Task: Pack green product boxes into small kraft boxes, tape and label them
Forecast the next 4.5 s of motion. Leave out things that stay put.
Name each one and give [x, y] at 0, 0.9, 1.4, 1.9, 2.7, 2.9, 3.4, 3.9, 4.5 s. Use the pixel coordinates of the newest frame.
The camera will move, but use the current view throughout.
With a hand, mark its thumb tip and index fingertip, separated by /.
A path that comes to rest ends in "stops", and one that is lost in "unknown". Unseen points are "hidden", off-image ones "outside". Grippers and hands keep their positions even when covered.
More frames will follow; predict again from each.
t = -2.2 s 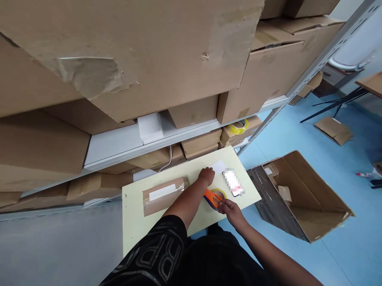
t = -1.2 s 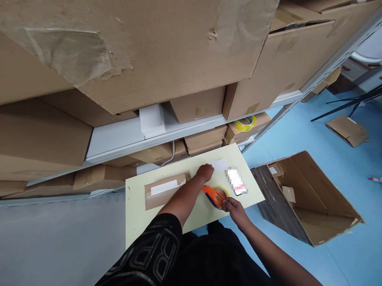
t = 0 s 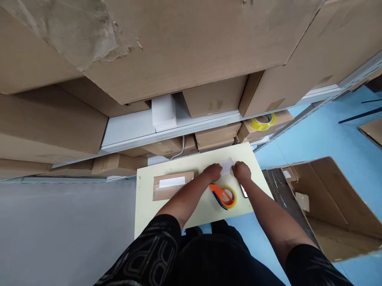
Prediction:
white adhesive label: [226, 166] [223, 161] [214, 170] [213, 174] [162, 196] [111, 237] outside outside outside
left hand: [219, 175]/[220, 173] [218, 166]/[218, 165] [210, 172]/[212, 173] [213, 176]/[214, 180] [178, 198]/[182, 197] [136, 219]/[150, 209] outside/[64, 275] outside outside
right hand: [234, 166]/[235, 167] [220, 175]/[220, 174] [221, 168]/[216, 161] [221, 167]/[216, 161] [184, 178]/[187, 176] [153, 196]/[161, 192] [93, 253]/[65, 266] [96, 259]/[64, 275] [110, 257]/[79, 274]

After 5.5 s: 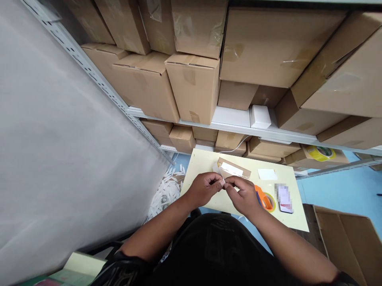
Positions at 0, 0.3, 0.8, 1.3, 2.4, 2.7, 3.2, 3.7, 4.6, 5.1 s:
white adhesive label: [218, 173] [219, 172] [221, 172] [220, 169] [220, 175] [228, 177] [233, 195] [233, 203] [237, 187] [233, 183]
left hand: [224, 182]/[223, 188] [223, 183]/[222, 189] [226, 184]/[223, 189] [225, 183]/[219, 186] [205, 182]/[210, 186] [214, 194]/[214, 198] [214, 174]/[214, 179] [217, 184]/[216, 189] [222, 183]/[221, 187] [222, 177]/[221, 182]
right hand: [226, 184]/[223, 186] [227, 183]/[223, 187] [228, 185]/[225, 189] [224, 186]/[220, 184] [239, 172]/[236, 173] [241, 170]/[243, 172] [231, 178]/[232, 178] [230, 185]/[230, 185] [243, 198]/[234, 197] [239, 194]/[231, 189]

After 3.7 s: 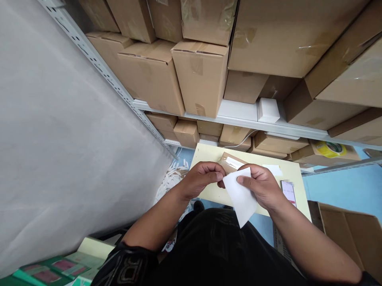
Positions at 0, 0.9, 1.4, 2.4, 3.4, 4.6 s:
white adhesive label: [241, 195] [245, 179] [241, 175] [226, 178] [214, 153] [239, 161]
left hand: [224, 175]/[223, 181] [229, 174]/[228, 179] [229, 169]/[228, 174] [223, 171]/[224, 174] [159, 190]/[159, 192] [225, 159]/[223, 163]
right hand: [237, 177]/[237, 178] [250, 191]/[242, 189] [246, 186]/[238, 181] [227, 168]/[227, 171] [225, 156]/[225, 158] [253, 171]/[253, 170]

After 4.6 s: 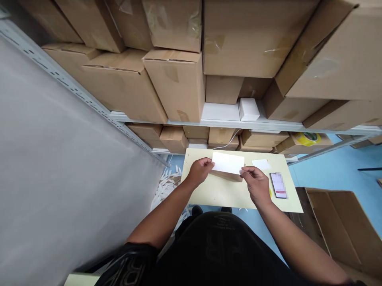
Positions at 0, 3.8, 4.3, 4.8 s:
white adhesive label: [228, 163] outside outside outside
small taped kraft box: [227, 174] outside outside outside
left hand: [215, 163]/[213, 167] [375, 188]/[361, 183] outside outside
right hand: [242, 171]/[242, 169] outside unknown

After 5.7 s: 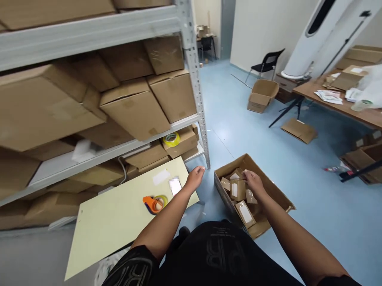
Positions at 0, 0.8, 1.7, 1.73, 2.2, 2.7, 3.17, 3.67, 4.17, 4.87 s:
left hand: [204, 167]/[206, 170] [77, 244]/[89, 237] outside outside outside outside outside outside outside outside

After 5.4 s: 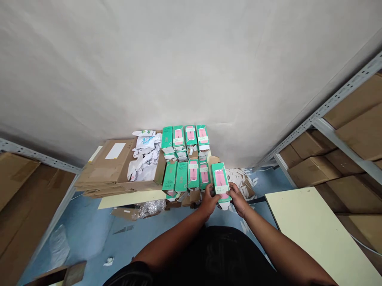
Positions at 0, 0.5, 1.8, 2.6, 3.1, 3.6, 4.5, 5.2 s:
green product box with pink picture: [220, 180] [273, 195] [322, 223] [325, 231] [328, 236] [338, 237] [333, 235] [335, 236]
left hand: [221, 194]/[215, 184] [279, 214]/[269, 199] [321, 222]/[325, 216] [352, 242]/[340, 226] [337, 247]/[337, 231] [343, 239]/[354, 235] [337, 229]/[347, 234] [341, 245]/[343, 235]
right hand: [227, 193]/[226, 185] [285, 214]/[282, 205] [322, 236]/[331, 231] [328, 252]/[326, 241] [339, 250]/[353, 241] [342, 241]/[353, 238] [346, 252]/[351, 242] [335, 245]/[347, 236]

